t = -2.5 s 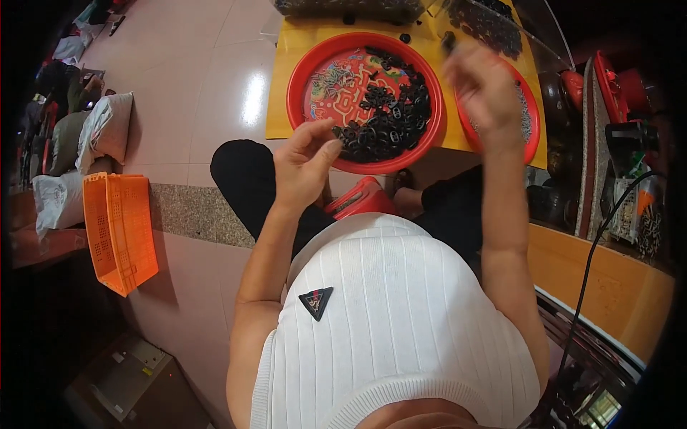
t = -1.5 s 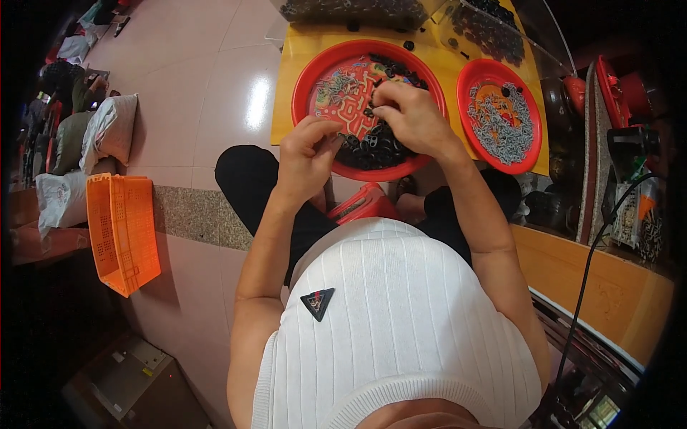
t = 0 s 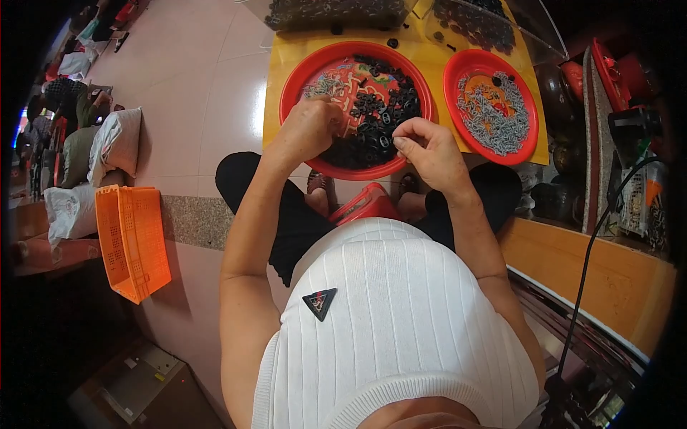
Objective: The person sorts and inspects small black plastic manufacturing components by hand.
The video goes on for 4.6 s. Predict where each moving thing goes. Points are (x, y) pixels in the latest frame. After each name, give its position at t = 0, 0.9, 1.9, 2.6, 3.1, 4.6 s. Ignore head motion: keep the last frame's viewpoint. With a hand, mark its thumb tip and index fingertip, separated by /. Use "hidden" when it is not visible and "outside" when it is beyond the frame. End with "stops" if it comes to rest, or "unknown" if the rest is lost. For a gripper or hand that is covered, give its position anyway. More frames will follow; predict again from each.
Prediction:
small black plastic lever piece: hidden hidden (393, 145) (361, 139) (361, 142) (371, 133)
left hand: (328, 127)/(333, 124) (331, 121)/(334, 113) (353, 122)/(355, 118) (347, 137)/(352, 138) (350, 140)/(355, 140) (359, 140)/(363, 135)
right hand: (398, 140)/(396, 138) (395, 139)/(394, 140) (395, 139)/(389, 138) (367, 141)/(365, 136) (367, 145)/(366, 141) (379, 134)/(378, 132)

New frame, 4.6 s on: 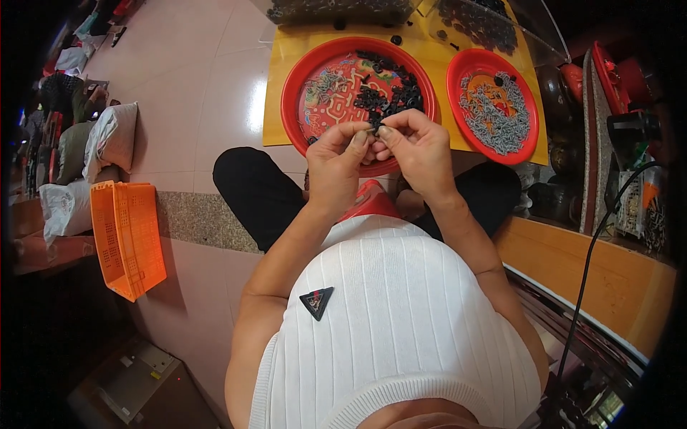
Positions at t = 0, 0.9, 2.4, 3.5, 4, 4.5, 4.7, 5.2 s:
small black plastic lever piece: (375, 129) (373, 135) (409, 136) (370, 132) (370, 138) (376, 139) (376, 138) (371, 142)
black oval plastic piece: hidden hidden hidden (356, 137) (348, 145) (349, 145) (339, 140) (350, 142)
left hand: (363, 136)/(367, 131) (367, 134)/(372, 136) (347, 141)/(354, 132) (346, 141)/(346, 130) (348, 153)/(347, 132) (343, 151)/(349, 136) (333, 140)/(338, 127) (350, 153)/(350, 127)
right hand: (383, 130)/(382, 128) (378, 141)/(381, 137) (412, 132)/(410, 130) (381, 128)/(376, 125) (381, 132)/(374, 129) (384, 135)/(379, 133) (383, 135)/(379, 135) (375, 138)/(375, 135)

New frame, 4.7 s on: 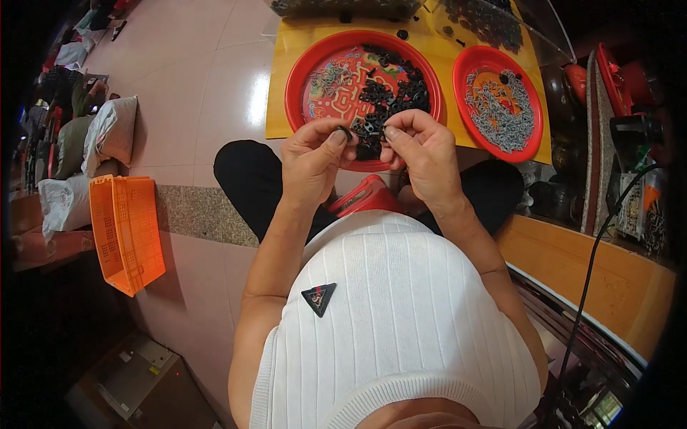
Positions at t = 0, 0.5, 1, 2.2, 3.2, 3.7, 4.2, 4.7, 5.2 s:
black oval plastic piece: (345, 133) (356, 136) (365, 141) (368, 149) hidden hidden hidden hidden hidden
left hand: (339, 134)/(344, 121) (357, 147)/(356, 121) (363, 152)/(363, 128) (369, 157)/(375, 138) (343, 155)/(339, 136) (338, 131)/(346, 120) (331, 118)/(335, 107) (335, 121)/(335, 109) (349, 124)/(351, 119)
right hand: (390, 130)/(386, 129) (382, 132)/(382, 129) (379, 140)/(379, 136) (377, 145)/(374, 143) (504, 3)/outside (387, 106)/(384, 98) (366, 126)/(354, 116) (362, 126)/(350, 117) (407, 116)/(406, 107)

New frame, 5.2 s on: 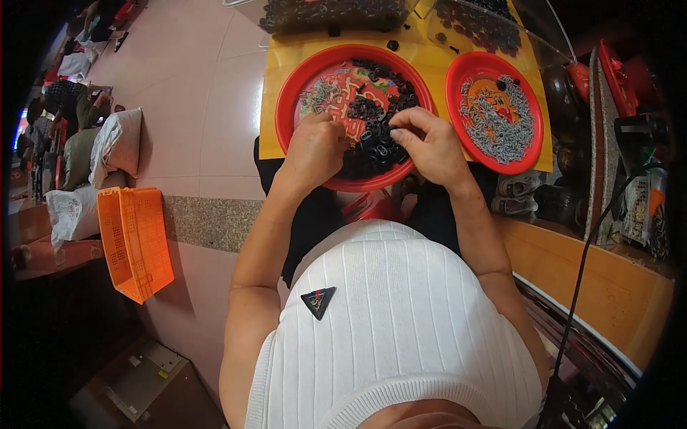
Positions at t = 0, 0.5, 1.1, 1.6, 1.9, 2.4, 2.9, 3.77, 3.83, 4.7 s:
small black plastic lever piece: hidden hidden (387, 142) (354, 153) (354, 153) (356, 154) (364, 158) (404, 135) (406, 136) (400, 147)
left hand: (340, 143)/(342, 137) (343, 145)/(344, 134) (344, 142)/(343, 134) (334, 150)/(339, 144) (336, 154)/(342, 150) (341, 157)/(349, 153) (355, 158)/(358, 158) (340, 141)/(341, 131) (337, 142)/(338, 133) (333, 132)/(338, 128)
right hand: (397, 134)/(395, 124) (390, 147)/(389, 142) (391, 144)/(388, 137) (361, 160)/(357, 153) (361, 160)/(358, 154) (362, 162)/(361, 157) (367, 163)/(370, 161) (402, 135)/(401, 134) (409, 135)/(408, 133) (403, 144)/(401, 144)

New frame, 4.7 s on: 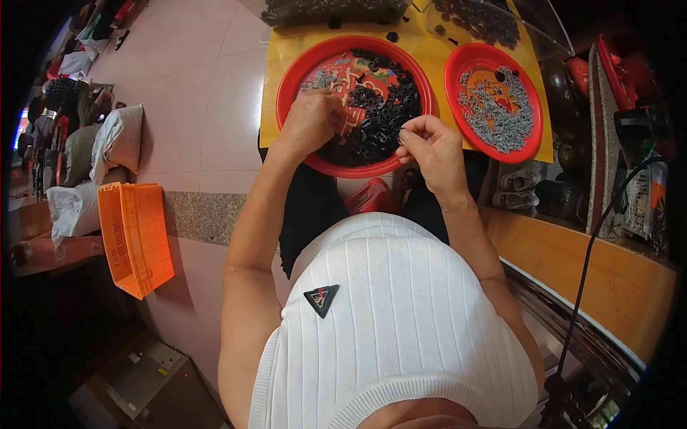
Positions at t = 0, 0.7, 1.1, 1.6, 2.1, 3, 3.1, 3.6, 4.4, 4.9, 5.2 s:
small black plastic lever piece: (400, 134) (367, 140) (358, 141) (362, 146) (367, 133) (367, 142) (367, 142) (393, 134) (373, 139) (360, 135) (357, 133)
left hand: (333, 121)/(338, 117) (343, 131)/(347, 123) (342, 134)/(348, 135) (354, 143)/(355, 145) (361, 138)/(363, 135) (360, 142)/(365, 142) (361, 142)/(366, 142) (311, 130)/(310, 122) (347, 138)/(349, 127) (342, 143)/(343, 133) (345, 142)/(342, 129)
right hand: (403, 131)/(401, 131) (371, 140)/(369, 138) (364, 144)/(364, 141) (367, 149)/(369, 147) (372, 135)/(373, 134) (372, 142)/(372, 142) (372, 142)/(372, 142) (396, 133)/(396, 133) (385, 138)/(381, 137) (374, 133)/(369, 131) (371, 130)/(365, 129)

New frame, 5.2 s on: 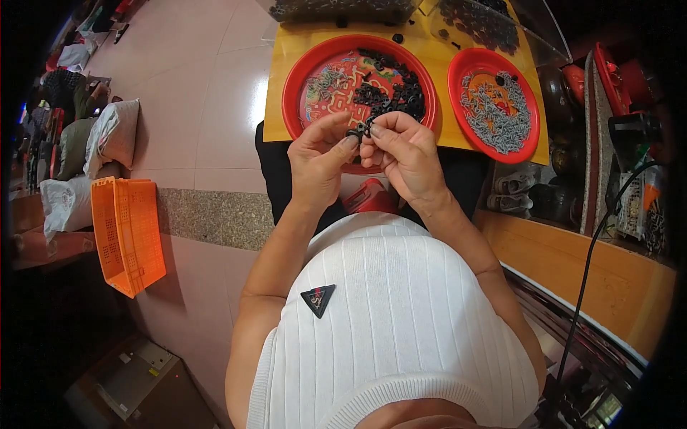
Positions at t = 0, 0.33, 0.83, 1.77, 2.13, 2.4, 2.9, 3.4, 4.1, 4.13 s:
small black plastic lever piece: (365, 129) (361, 132) (370, 143) (368, 148) (365, 148) (365, 149) (363, 148) (363, 136) hidden hidden
black oval plastic piece: (353, 136) (354, 150) (349, 142) (359, 149) (359, 148) (358, 149) (358, 148) (358, 137) hidden hidden
left hand: (353, 137)/(350, 124) (360, 153)/(358, 139) (346, 150)/(348, 128) (360, 160)/(359, 138) (361, 159)/(361, 138) (357, 155)/(360, 136) (360, 154)/(364, 137) (357, 147)/(359, 124) (326, 149)/(321, 132) (322, 148)/(316, 131)
right hand: (379, 126)/(373, 125) (376, 129)/(369, 127) (377, 140)/(376, 139) (372, 148)/(372, 148) (370, 147)/(370, 146) (371, 146)/(368, 144) (364, 146)/(364, 147) (378, 132)/(368, 137) (466, 12)/(457, 13) (448, 24)/(441, 25)

